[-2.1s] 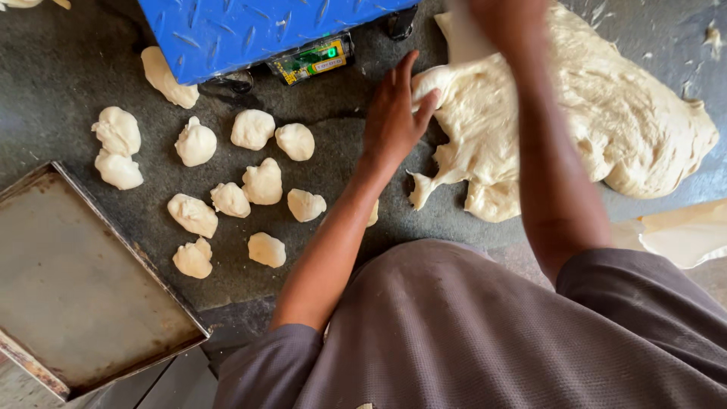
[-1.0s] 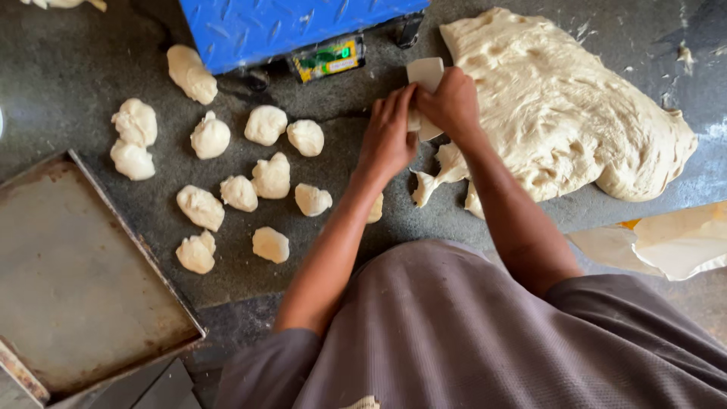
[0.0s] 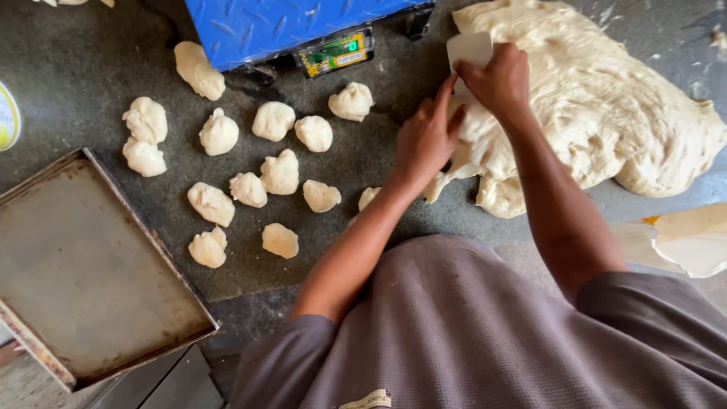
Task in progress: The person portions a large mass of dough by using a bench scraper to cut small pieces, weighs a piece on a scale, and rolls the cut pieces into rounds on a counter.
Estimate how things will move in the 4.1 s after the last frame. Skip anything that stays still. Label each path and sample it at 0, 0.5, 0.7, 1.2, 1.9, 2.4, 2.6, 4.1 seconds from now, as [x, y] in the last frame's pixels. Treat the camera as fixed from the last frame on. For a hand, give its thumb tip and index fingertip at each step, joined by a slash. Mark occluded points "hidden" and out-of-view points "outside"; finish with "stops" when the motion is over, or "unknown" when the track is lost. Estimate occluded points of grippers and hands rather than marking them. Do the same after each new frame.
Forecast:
white plastic bench scraper: [469, 59] [459, 80] [493, 82] [476, 85] [484, 92] [464, 104] [464, 91] outside
small dough piece: hidden [419, 135] [354, 130] [317, 136] [91, 67] [114, 69] stops
left hand: [462, 110]/[451, 83] [420, 147]/[407, 124] [330, 128]/[356, 112] [287, 120]/[289, 108] [108, 132]/[108, 123] [221, 198]/[204, 187] [253, 185]/[240, 171] [472, 52]/[456, 16]
right hand: [471, 55]/[486, 55] [454, 66]/[477, 63] [485, 67]/[490, 67] [472, 69]/[480, 70] [478, 77]/[485, 78] [468, 74]/[482, 93] [463, 87]/[468, 95] outside

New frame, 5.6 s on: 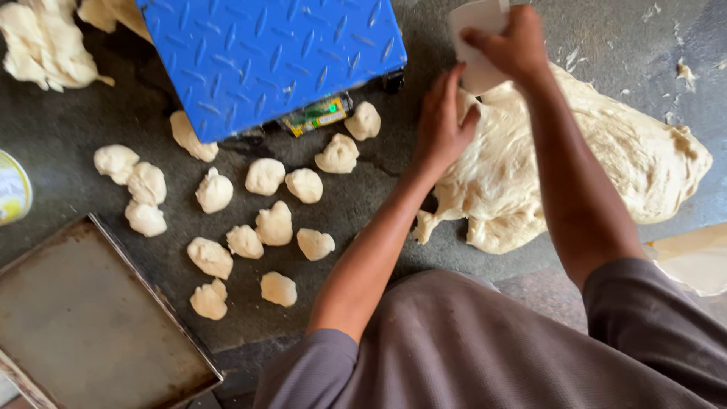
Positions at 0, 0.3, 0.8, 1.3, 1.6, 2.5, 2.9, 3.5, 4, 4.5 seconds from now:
white plastic bench scraper: [479, 43] [464, 67] [467, 99] [475, 102] [466, 100] [463, 111] [462, 114] [473, 112] [432, 131] [445, 139]
small dough piece: hidden hidden [438, 135] [344, 185] [323, 189] [334, 211] [250, 205] [147, 244] stops
left hand: [472, 107]/[460, 67] [475, 117]/[454, 76] [452, 144]/[439, 120] [323, 190]/[338, 168] [281, 202]/[318, 184] [324, 221]/[323, 209] [249, 225]/[211, 210] [243, 231]/[233, 222] [429, 183]/[410, 148] [417, 200]/[405, 171]
right hand: [468, 36]/[488, 19] [470, 69]/[485, 57] [466, 89]/[481, 84] [473, 87]/[474, 83] [463, 87]/[468, 80] [463, 102]/[463, 100] [463, 107]/[468, 105] [486, 98]/[489, 82] [425, 128]/[439, 115] [439, 127]/[450, 125]

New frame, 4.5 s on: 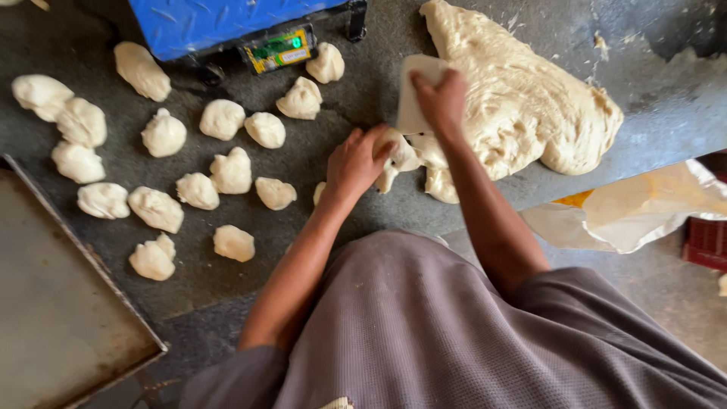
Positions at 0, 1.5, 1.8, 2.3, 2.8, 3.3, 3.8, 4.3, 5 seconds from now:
white plastic bench scraper: [420, 93] [383, 125] [458, 90] [445, 111] [411, 141] [400, 140] [390, 148] [388, 151] [389, 141]
small dough piece: [392, 150] [368, 160] [298, 128] [306, 130] stops
small dough piece: hidden hidden [410, 157] [405, 165] [379, 174] [274, 144] [68, 16] [96, 9] [96, 9]
small dough piece: [164, 134] [164, 134] [164, 134] [164, 134] [164, 134] [164, 134] [164, 134] [164, 134] [148, 125]
left hand: [394, 146]/[383, 119] [373, 175]/[363, 141] [328, 169]/[329, 127] [399, 180]/[400, 153] [374, 178]/[373, 157] [280, 145]/[279, 128] [73, 79]/[27, 97] [188, 117]/[135, 99] [121, 119]/[46, 113]
right hand: [415, 79]/[424, 82] [376, 116]/[392, 108] [447, 85]/[461, 70] [435, 99]/[448, 96] [400, 125]/[411, 124] [393, 125]/[398, 124] [383, 134]/[387, 131] [378, 135]/[384, 136] [379, 127]/[383, 125]

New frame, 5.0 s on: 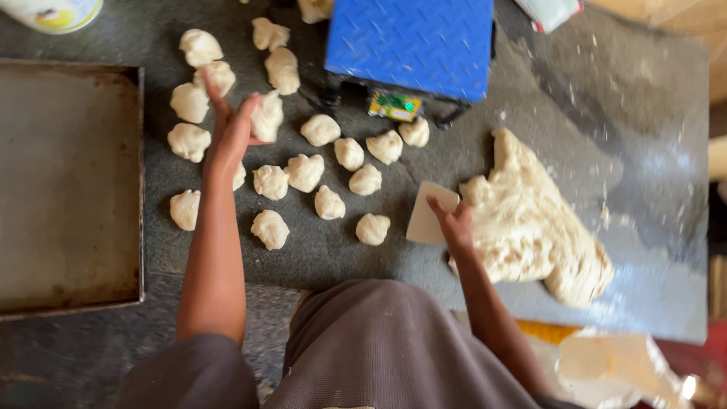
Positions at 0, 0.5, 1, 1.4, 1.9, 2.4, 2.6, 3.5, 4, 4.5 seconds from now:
small dough piece: [270, 182] [270, 182] [270, 182] [282, 172] [218, 235] stops
small dough piece: [304, 172] [304, 172] [304, 172] [304, 172] [304, 172] [316, 158] [331, 160] [289, 182] stops
left hand: [258, 103]/[203, 74] [311, 147]/[292, 125] [277, 151]/[266, 130] [283, 185]/[289, 163] [221, 250]/[192, 210] [323, 173]/[306, 146] [335, 159]/[328, 140] [298, 171]/[271, 142] [299, 182]/[280, 172] [409, 176]/[403, 168]

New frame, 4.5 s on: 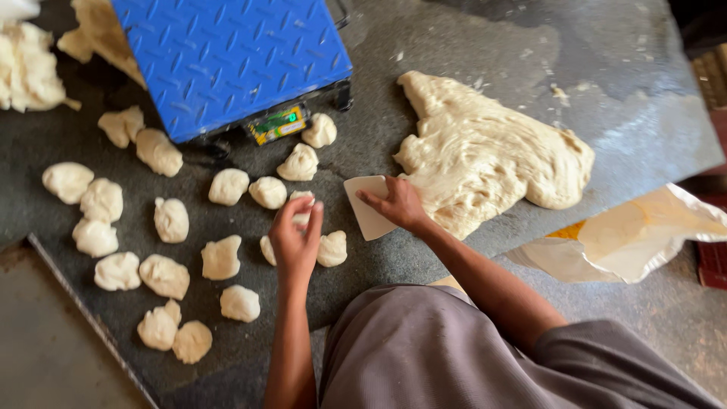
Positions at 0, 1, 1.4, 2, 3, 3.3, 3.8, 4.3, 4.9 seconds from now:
white plastic bench scraper: [371, 206] [373, 206] [384, 194] [398, 202] [399, 194] [399, 193] [397, 193] [394, 194] [400, 187]
small dough piece: [299, 164] [182, 201] [309, 219] [379, 227] [160, 254] [193, 239] [207, 237] [251, 236] [286, 300]
left hand: [316, 205]/[309, 197] [182, 205]/[154, 162] [312, 209]/[315, 197] [386, 231]/[374, 205] [154, 249]/[112, 242] [189, 235]/[156, 213] [180, 234]/[164, 223] [253, 243]/[239, 225] [287, 305]/[274, 280]
right hand: [358, 195]/[377, 195] [360, 196]/[373, 190] [378, 180]/[382, 177] [389, 191]/[396, 180] [387, 180]/[393, 174] [388, 180]/[393, 173] [386, 181]/[392, 175] [384, 180]/[391, 174] [389, 175]/[395, 169]

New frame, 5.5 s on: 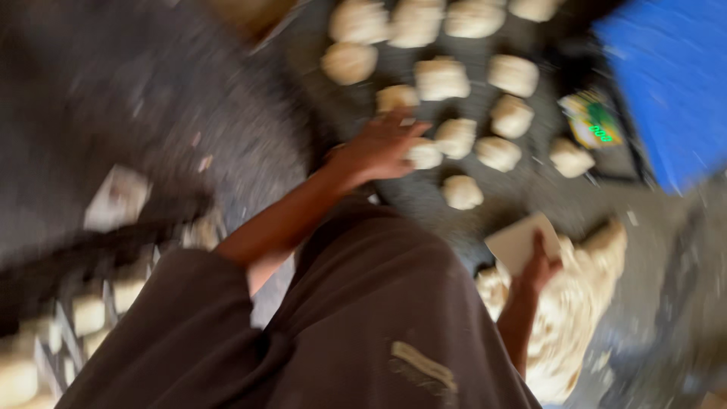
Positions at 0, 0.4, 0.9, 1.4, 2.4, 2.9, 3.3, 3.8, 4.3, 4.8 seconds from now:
white plastic bench scraper: [523, 244] [525, 262] [524, 265] [519, 257] [548, 270] [628, 235] [616, 244] [587, 230] [587, 245] [573, 273]
large dough mass: [562, 312] [562, 312] [562, 312] [562, 312] [562, 312] [537, 303] [541, 302] [552, 308] stops
small dough piece: hidden hidden hidden hidden hidden hidden hidden [586, 224] [550, 204] [495, 203]
left hand: [412, 167]/[425, 122] [413, 186]/[427, 147] [417, 191]/[429, 147] [424, 174]/[435, 144] [480, 205]/[494, 167] [630, 233]/[649, 211] [604, 239]/[624, 219] [581, 232]/[600, 216] [579, 174]/[576, 203] [527, 192]/[519, 195]
right hand: [539, 231]/[556, 241] [533, 246]/[545, 253] [536, 253]/[544, 250] [536, 246]/[539, 243] [574, 272]/[565, 267] [650, 232]/[657, 242] [630, 226]/[632, 233] [607, 222]/[602, 230] [609, 243]/[604, 243] [597, 284]/[592, 278]

